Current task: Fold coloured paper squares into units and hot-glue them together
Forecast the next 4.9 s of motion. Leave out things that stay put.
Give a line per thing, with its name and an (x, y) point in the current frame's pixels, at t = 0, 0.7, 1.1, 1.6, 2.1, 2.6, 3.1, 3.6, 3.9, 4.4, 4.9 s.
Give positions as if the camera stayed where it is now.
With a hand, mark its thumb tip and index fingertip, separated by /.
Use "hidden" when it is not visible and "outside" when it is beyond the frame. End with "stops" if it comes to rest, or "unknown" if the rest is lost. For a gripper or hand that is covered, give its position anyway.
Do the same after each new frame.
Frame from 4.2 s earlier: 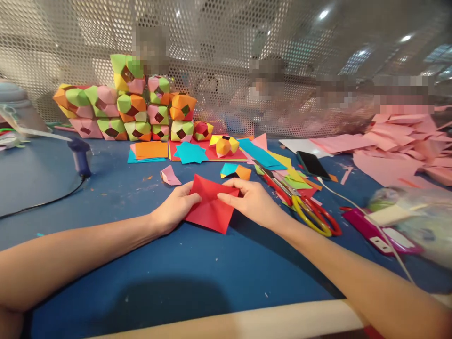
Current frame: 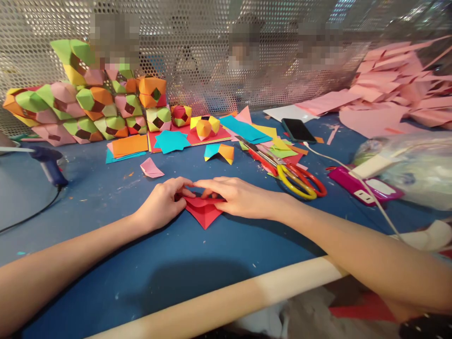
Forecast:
red paper square: (205, 210) (174, 164) (176, 167) (177, 167) (177, 168) (187, 182) (198, 191) (190, 185) (190, 194) (189, 198) (193, 207)
left hand: (183, 200)/(195, 188) (168, 172)/(165, 167) (167, 174)/(165, 171) (167, 176)/(165, 170) (165, 177)/(164, 171) (173, 183)/(175, 176) (186, 188)/(178, 187) (184, 185)/(185, 175) (183, 189)/(184, 180) (182, 191)/(185, 181) (180, 192)/(188, 186)
right hand: (216, 200)/(193, 189) (202, 182)/(192, 168) (230, 187)/(235, 174) (234, 196)/(231, 174) (204, 188)/(210, 174) (190, 174)/(205, 184) (202, 184)/(201, 180) (200, 182)/(202, 180) (197, 187)/(200, 188) (196, 187)/(194, 187) (195, 189)/(196, 190)

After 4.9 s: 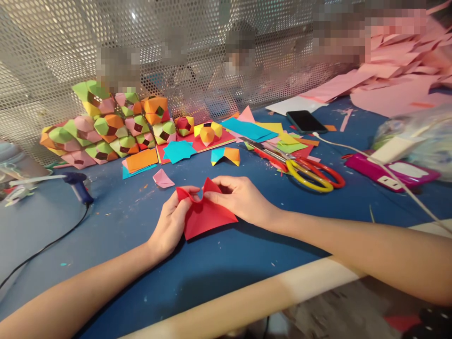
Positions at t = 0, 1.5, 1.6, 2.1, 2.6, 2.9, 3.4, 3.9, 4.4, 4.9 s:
red paper square: (205, 212) (204, 218) (203, 219) (206, 221) (205, 221) (206, 222) (205, 221) (207, 218) (208, 213) (207, 210)
left hand: (192, 198)/(198, 192) (203, 201)/(203, 207) (203, 201)/(203, 207) (204, 203)/(203, 210) (202, 206)/(207, 206) (197, 209)/(207, 205) (205, 206)/(206, 208) (204, 205)/(207, 204) (201, 202)/(210, 194) (199, 202)/(205, 194)
right hand: (205, 195)/(206, 195) (209, 203)/(209, 205) (211, 203)/(209, 205) (209, 201)/(206, 203) (214, 205)/(204, 210) (215, 205)/(206, 213) (216, 211)/(206, 216) (211, 200)/(209, 207) (213, 197)/(210, 203) (215, 194)/(213, 202)

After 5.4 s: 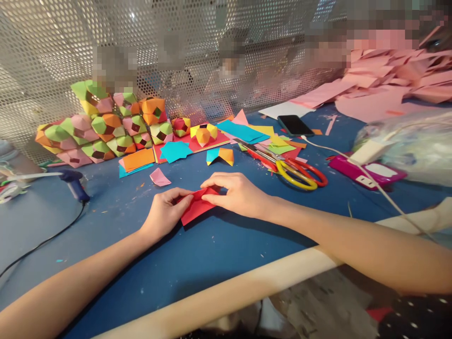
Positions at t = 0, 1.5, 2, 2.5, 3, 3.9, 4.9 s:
red paper square: (198, 205) (197, 204) (198, 202) (198, 203) (200, 214) (202, 217) (203, 220)
left hand: (193, 197)/(198, 196) (191, 199)/(187, 201) (191, 198)/(185, 201) (194, 199)/(186, 202) (200, 205)/(198, 204) (202, 200)/(209, 203) (203, 210)/(208, 212)
right hand: (204, 196)/(202, 191) (201, 195)/(201, 186) (201, 194)/(201, 181) (199, 196)/(197, 187) (204, 194)/(202, 194) (205, 193)/(202, 194) (206, 196)/(203, 201)

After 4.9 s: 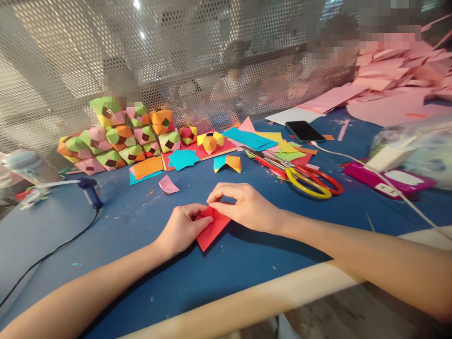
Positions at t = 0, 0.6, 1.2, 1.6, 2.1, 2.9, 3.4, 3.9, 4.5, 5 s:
red paper square: (212, 227) (213, 218) (215, 220) (211, 206) (217, 190) (217, 199) (217, 196) (219, 199) stops
left hand: (212, 217)/(217, 219) (208, 208)/(219, 207) (211, 213)/(217, 213) (206, 200)/(204, 206) (211, 184)/(206, 189) (211, 190)/(209, 193) (211, 187)/(208, 192) (212, 189)/(210, 192) (215, 192)/(211, 193) (216, 188)/(213, 193)
right hand: (215, 203)/(212, 208) (216, 197)/(214, 203) (216, 197)/(212, 202) (214, 198)/(211, 174) (223, 181)/(223, 181) (220, 185)/(215, 184) (223, 181)/(215, 183) (216, 185)/(212, 187) (219, 183)/(216, 191) (218, 186)/(216, 190)

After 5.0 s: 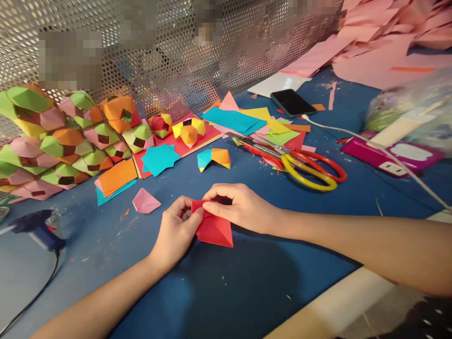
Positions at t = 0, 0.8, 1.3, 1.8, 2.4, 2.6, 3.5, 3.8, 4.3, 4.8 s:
red paper square: (213, 226) (211, 221) (219, 234) (214, 223) (201, 206) (209, 208) (206, 212) (208, 215) (207, 215) (211, 222)
left hand: (205, 208)/(202, 212) (202, 206)/(200, 212) (211, 216)/(207, 221) (204, 210)/(204, 209) (196, 204)/(194, 200) (202, 206)/(197, 207) (206, 209)/(201, 207) (206, 209)/(203, 208) (206, 207)/(202, 209) (207, 213)/(205, 217)
right hand: (207, 205)/(205, 209) (208, 206)/(206, 209) (207, 208)/(209, 216) (208, 206)/(214, 214) (210, 202)/(207, 195) (215, 197)/(217, 197) (211, 204)/(206, 202) (211, 202)/(207, 203) (211, 199)/(208, 206) (206, 207)/(207, 211)

